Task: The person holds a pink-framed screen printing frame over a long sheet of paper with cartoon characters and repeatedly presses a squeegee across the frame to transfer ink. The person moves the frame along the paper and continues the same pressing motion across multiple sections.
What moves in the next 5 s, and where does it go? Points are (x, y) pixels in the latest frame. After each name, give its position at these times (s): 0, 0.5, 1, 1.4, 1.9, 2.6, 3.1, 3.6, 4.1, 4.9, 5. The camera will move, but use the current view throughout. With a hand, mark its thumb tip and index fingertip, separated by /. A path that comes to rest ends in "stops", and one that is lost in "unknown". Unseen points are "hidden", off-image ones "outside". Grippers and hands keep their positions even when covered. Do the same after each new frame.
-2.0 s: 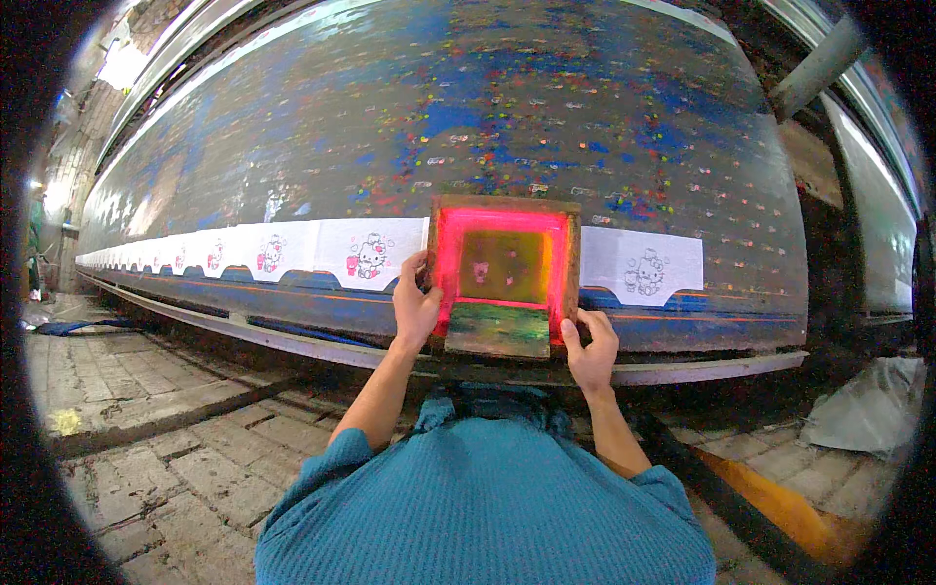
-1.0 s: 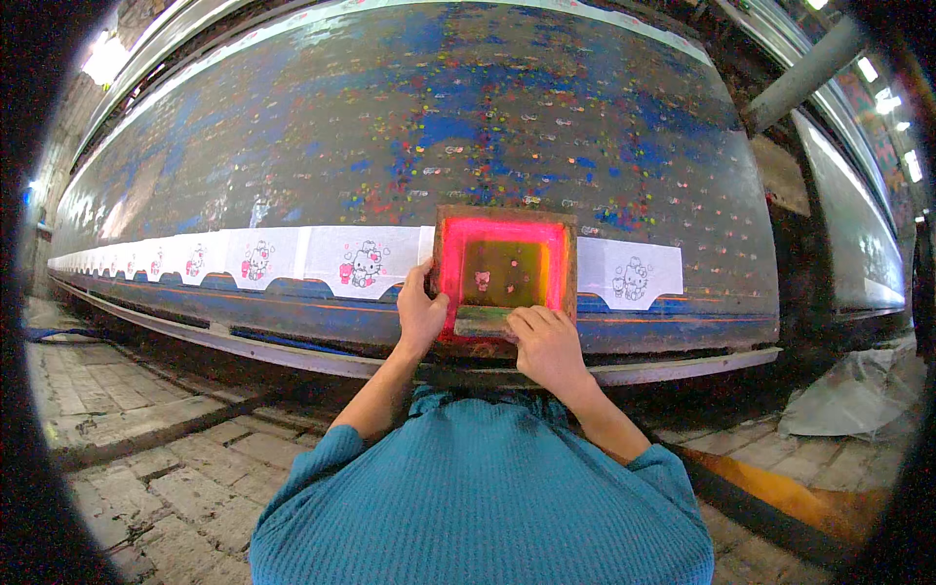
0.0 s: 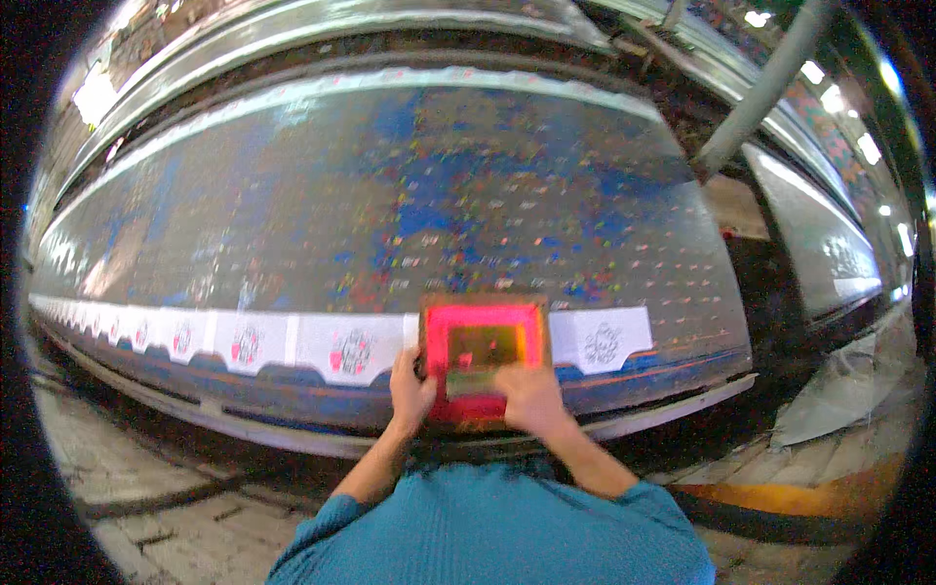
wooden screen printing frame with pink ink: (484, 355) (483, 356) (482, 357) (543, 349) (595, 354) (593, 352) (595, 350) (594, 350) (592, 352) (602, 342) (613, 339)
green-stained squeegee: (484, 382) (485, 410) (487, 410) (543, 402) (586, 402) (597, 399) (599, 392) (586, 325) (597, 399) (595, 394) (606, 390)
left hand: (431, 369)/(421, 348) (431, 374)/(420, 346) (428, 374)/(418, 346) (485, 366)/(476, 335) (538, 378)/(529, 343) (539, 371)/(532, 343) (542, 370)/(535, 342) (544, 369)/(536, 342) (541, 371)/(533, 343) (549, 364)/(544, 333) (561, 361)/(557, 328)
right hand: (506, 393)/(498, 381) (529, 405)/(540, 386) (543, 387)/(552, 380) (596, 380)/(607, 368) (639, 383)/(644, 369) (620, 420)/(621, 396) (628, 396)/(621, 385) (614, 332)/(609, 326) (627, 405)/(629, 384) (650, 372)/(653, 365) (662, 369)/(664, 361)

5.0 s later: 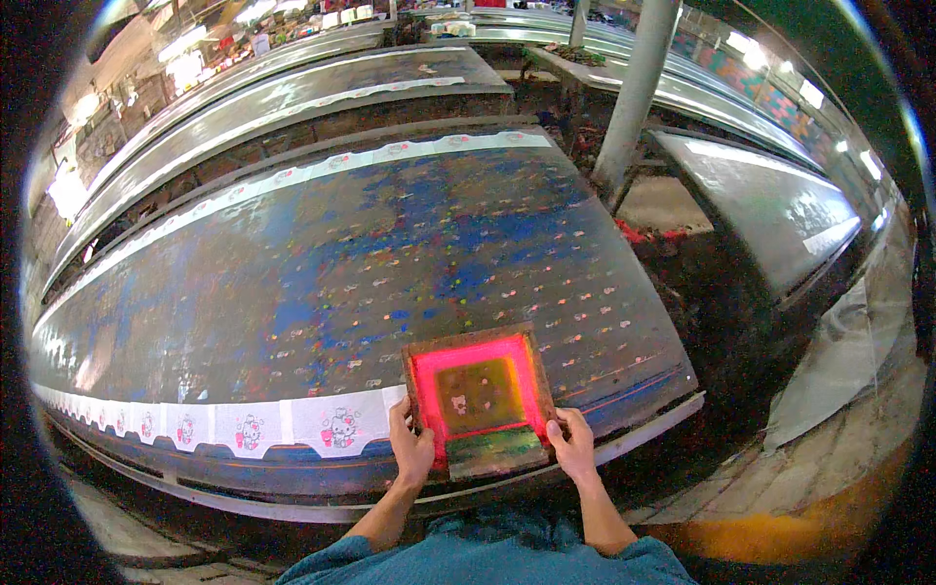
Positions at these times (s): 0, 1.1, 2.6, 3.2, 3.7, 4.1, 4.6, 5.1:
wooden screen printing frame with pink ink: (478, 401) (660, 362) (726, 328) (781, 313) (798, 310) (808, 278) (803, 250) (807, 246)
green-stained squeegee: (494, 452) (660, 413) (728, 362) (777, 335) (791, 325) (801, 291) (800, 264) (804, 259)
left hand: (426, 430)/(413, 399) (620, 382)/(610, 348) (707, 303)/(708, 301) (748, 313)/(747, 308) (754, 318)/(760, 302) (753, 320)/(759, 306) (766, 308)/(768, 292) (797, 294)/(799, 282)
right hand: (546, 424)/(554, 413) (702, 380)/(690, 377) (757, 351)/(752, 353) (805, 337)/(796, 341) (813, 336)/(813, 339) (825, 296)/(817, 301) (821, 266)/(815, 269) (824, 259)/(818, 263)

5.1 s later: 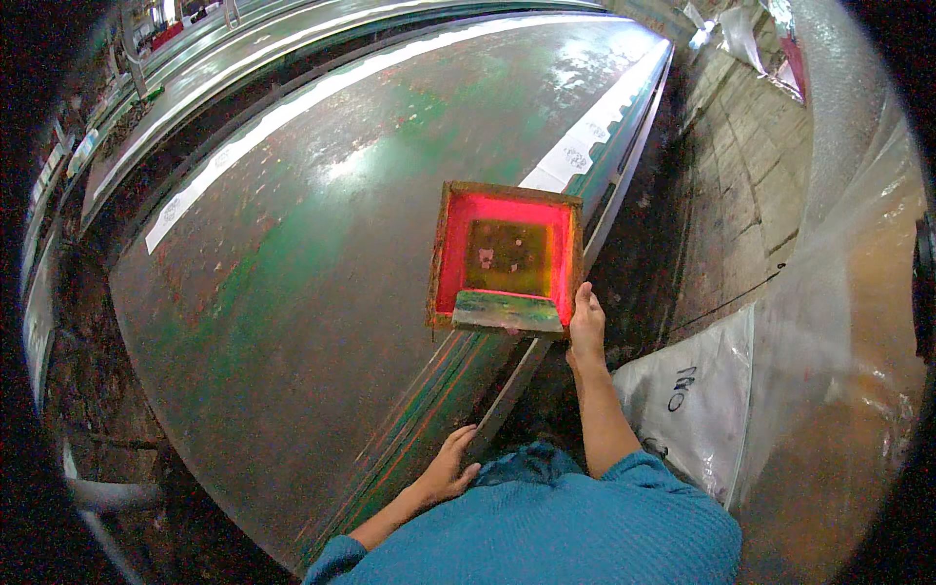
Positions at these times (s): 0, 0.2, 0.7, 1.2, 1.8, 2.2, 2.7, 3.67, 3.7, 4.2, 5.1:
wooden screen printing frame with pink ink: (507, 259) (511, 237) (528, 186) (578, 158) (627, 173) (635, 168) (624, 141) (598, 134) (597, 135) (600, 167) (534, 205)
green-stained squeegee: (506, 313) (513, 286) (532, 226) (585, 191) (628, 203) (636, 195) (634, 167) (623, 158) (622, 159) (630, 179) (570, 231)
left hand: (479, 468)/(478, 434) (502, 429)/(502, 401) (529, 387)/(528, 346) (580, 294)/(578, 259) (579, 286)/(569, 254) (574, 277)/(561, 255) (604, 229)/(595, 216) (596, 172)/(591, 168) (598, 174)/(593, 170) (622, 192)/(607, 196) (531, 244)/(511, 239)
right hand: (587, 280)/(570, 284) (588, 256)/(570, 261) (591, 196)/(577, 201) (630, 170)/(615, 173) (671, 191)/(659, 195) (676, 185)/(663, 189) (664, 151)/(653, 154) (634, 125)/(622, 132) (632, 125)/(620, 132) (616, 135)/(606, 146) (571, 195)/(558, 192)

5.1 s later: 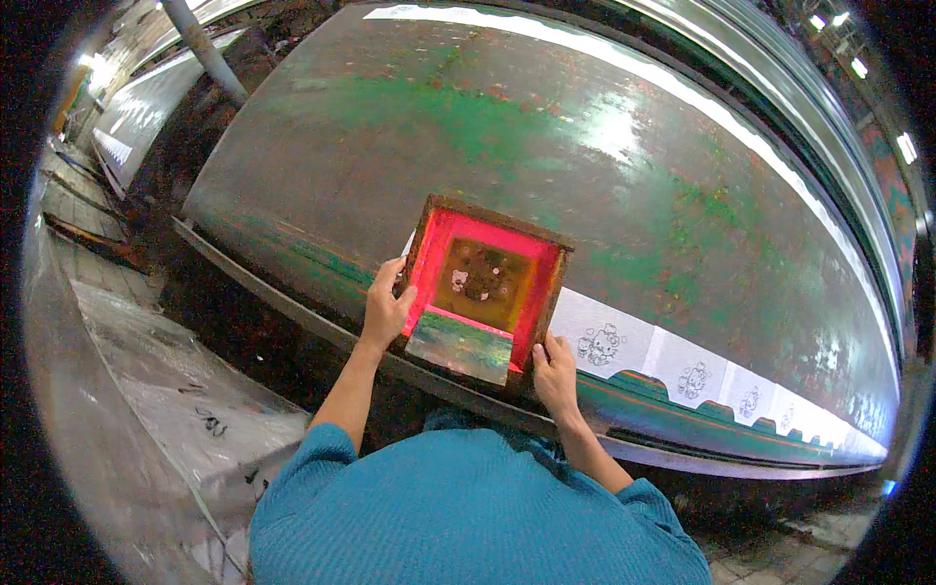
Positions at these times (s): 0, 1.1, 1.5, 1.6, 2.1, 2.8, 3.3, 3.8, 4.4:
wooden screen printing frame with pink ink: (481, 288) (474, 303) (474, 303) (473, 303) (471, 303) (466, 302) (546, 329) (589, 352) (593, 354)
green-stained squeegee: (459, 347) (440, 347) (442, 342) (441, 347) (475, 260) (440, 345) (520, 378) (566, 395) (567, 395)
left hand: (413, 290)/(406, 261) (408, 299)/(406, 271) (411, 298)/(407, 269) (412, 298)/(408, 269) (408, 295)/(410, 270) (403, 293)/(404, 267) (482, 323)/(483, 293) (529, 347)/(531, 319) (530, 347)/(532, 320)
right hand: (536, 349)/(539, 329) (463, 384)/(467, 351) (469, 367)/(461, 345) (465, 371)/(457, 349) (501, 281)/(495, 265) (473, 368)/(499, 339) (581, 386)/(599, 369) (627, 394)/(637, 386) (641, 395)/(653, 385)

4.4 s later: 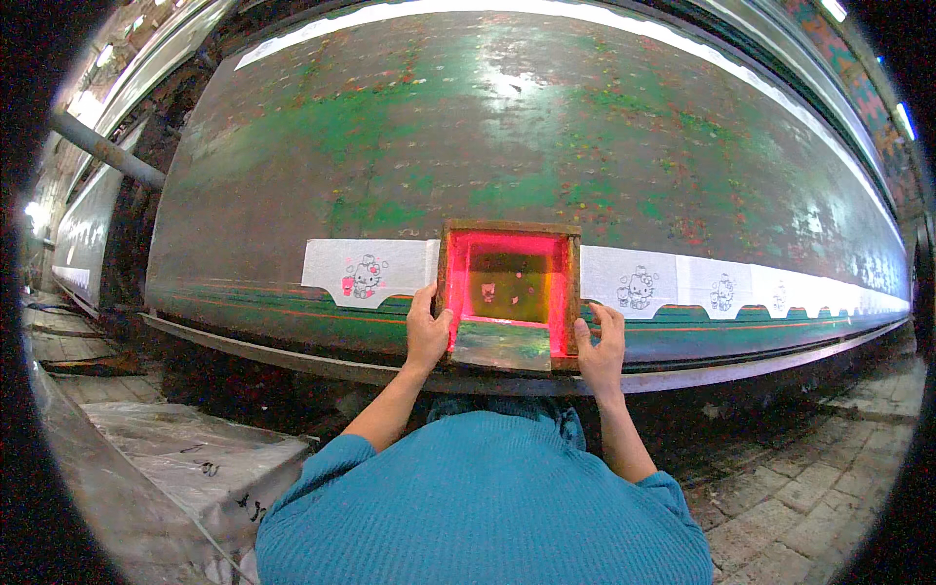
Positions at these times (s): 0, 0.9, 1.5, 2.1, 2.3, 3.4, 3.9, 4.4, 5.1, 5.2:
wooden screen printing frame with pink ink: (509, 295) (512, 292) (513, 293) (508, 294) (508, 296) (628, 298) stops
green-stained squeegee: (502, 345) (501, 342) (507, 247) (505, 346) (506, 345) (627, 345) (625, 345) (627, 342) (627, 258) (628, 258)
left hand: (446, 309)/(439, 283) (448, 307)/(439, 282) (450, 307)/(441, 282) (446, 307)/(438, 283) (445, 307)/(437, 281) (571, 311)/(566, 285) (571, 310)/(565, 286) (574, 312)/(568, 286) stops
right hand: (577, 323)/(590, 308) (526, 356)/(518, 339) (535, 257)/(527, 246) (549, 346)/(565, 320) (571, 324)/(586, 313) (678, 328)/(680, 320) (686, 323)/(682, 322) (649, 361)/(649, 340) (655, 274)/(651, 259) (657, 275)/(651, 262)

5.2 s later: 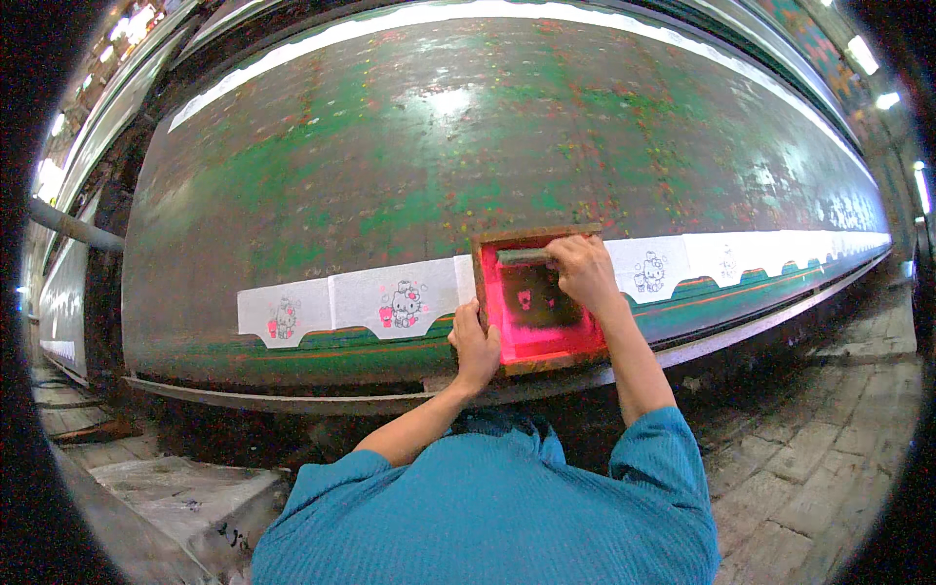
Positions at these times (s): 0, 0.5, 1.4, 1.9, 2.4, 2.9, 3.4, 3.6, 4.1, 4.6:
wooden screen printing frame with pink ink: (541, 300) (541, 297) (642, 284) (633, 284) (640, 281) (642, 282) (639, 285) (651, 284) (718, 269) (714, 273)
green-stained squeegee: (534, 256) (546, 346) (652, 325) (658, 323) (658, 323) (643, 243) (661, 325) (666, 326) (730, 306) (726, 307)
left hand: (491, 326)/(477, 298) (488, 330)/(473, 302) (591, 310)/(581, 286) (588, 308)/(578, 285) (593, 306)/(586, 285) (597, 307)/(589, 286) (594, 309)/(584, 284) (605, 308)/(595, 284) (682, 292)/(674, 270) (681, 292)/(675, 272)
right hand: (565, 269)/(554, 256) (577, 356)/(586, 331) (693, 304)/(693, 297) (689, 318)/(695, 300) (673, 335)/(669, 317) (661, 256)/(659, 247) (686, 320)/(694, 296) (698, 306)/(698, 293) (749, 289)/(748, 280) (747, 295)/(744, 285)

